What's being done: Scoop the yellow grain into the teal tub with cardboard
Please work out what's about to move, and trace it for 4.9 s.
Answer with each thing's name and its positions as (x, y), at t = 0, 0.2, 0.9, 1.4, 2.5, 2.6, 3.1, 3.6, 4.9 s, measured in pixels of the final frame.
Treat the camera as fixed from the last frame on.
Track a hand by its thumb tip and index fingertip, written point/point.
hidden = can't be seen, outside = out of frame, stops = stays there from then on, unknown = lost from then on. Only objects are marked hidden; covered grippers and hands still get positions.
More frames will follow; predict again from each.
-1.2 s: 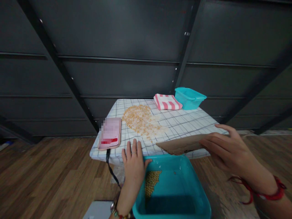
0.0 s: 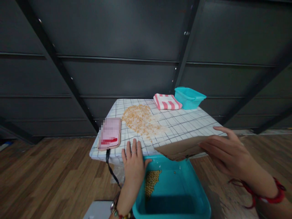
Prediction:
brown cardboard piece: (191, 147) (190, 144) (193, 121) (203, 134) (179, 107) (175, 107) (171, 113) (164, 115) (171, 124)
right hand: (212, 149)/(199, 148) (209, 146)/(196, 146) (204, 121)/(195, 121) (222, 134)/(212, 134) (190, 108)/(181, 108) (186, 110)/(177, 109) (182, 114)/(173, 114) (177, 112)/(169, 113) (183, 124)/(170, 124)

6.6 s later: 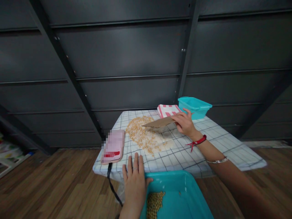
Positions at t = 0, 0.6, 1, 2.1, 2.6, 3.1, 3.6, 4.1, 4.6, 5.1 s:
brown cardboard piece: (165, 122) (164, 128) (162, 129) (169, 139) (167, 142) (166, 144) (167, 147) (170, 150) (177, 152) (180, 153)
right hand: (175, 122)/(168, 118) (173, 126)/(163, 124) (172, 126)/(163, 124) (180, 135)/(171, 136) (179, 138)/(168, 139) (179, 139)/(167, 140) (180, 141)/(171, 142) (183, 143)/(174, 145) (192, 146)/(182, 146) (194, 146)/(184, 146)

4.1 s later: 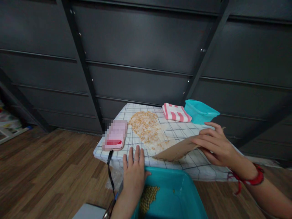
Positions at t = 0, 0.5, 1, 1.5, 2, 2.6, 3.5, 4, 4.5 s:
brown cardboard piece: (183, 148) (191, 151) (194, 152) (194, 154) stops
left hand: (147, 166)/(143, 149) (148, 166)/(143, 150) (148, 166)/(143, 149) (147, 167)/(152, 150) (148, 167)/(146, 149) (147, 167)/(148, 150) (147, 167)/(147, 150) (148, 168)/(146, 150) (146, 168)/(143, 150)
right hand: (199, 143)/(190, 143) (208, 148)/(198, 146) (211, 148)/(201, 146) (212, 150)/(203, 149) (212, 152)/(203, 150) (213, 151)/(203, 148) (215, 153)/(204, 152) stops

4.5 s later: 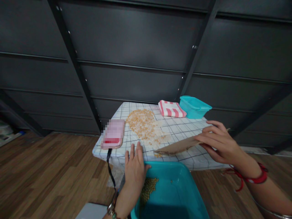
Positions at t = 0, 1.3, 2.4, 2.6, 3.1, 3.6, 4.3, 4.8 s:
brown cardboard piece: (185, 144) (186, 147) (190, 147) (192, 148) (195, 149) (197, 152) (193, 150) (190, 148)
right hand: (201, 140)/(193, 140) (203, 142)/(195, 142) (206, 143)/(196, 144) (208, 145)/(198, 144) (211, 145)/(201, 145) (215, 148)/(204, 147) (209, 148)/(198, 147) (203, 145)/(194, 144)

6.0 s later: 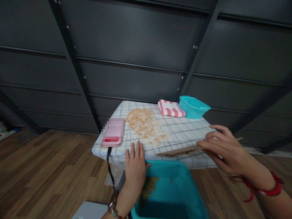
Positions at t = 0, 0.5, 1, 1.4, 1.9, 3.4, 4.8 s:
brown cardboard piece: (191, 149) (191, 151) (187, 150) (183, 146) (175, 139) (169, 133) (170, 122)
right hand: (208, 147)/(196, 147) (207, 149)/(196, 149) (204, 150)/(192, 150) (199, 148)/(187, 148) (186, 142)/(175, 142) (179, 136)/(170, 136) (177, 124)/(168, 123)

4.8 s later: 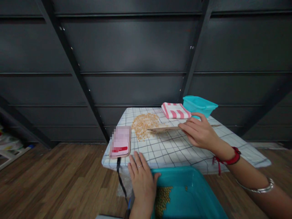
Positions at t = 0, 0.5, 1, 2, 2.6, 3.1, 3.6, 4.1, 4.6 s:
brown cardboard piece: (178, 128) (181, 134) (183, 134) (190, 140) (194, 143) (196, 143) (195, 137) (189, 135) (187, 139)
right hand: (186, 130)/(176, 129) (189, 131)/(181, 131) (192, 133)/(183, 133) (202, 138)/(190, 139) (207, 139)/(196, 140) (211, 141)/(198, 142) (205, 136)/(196, 137) (199, 134)/(191, 135) (201, 137)/(190, 138)

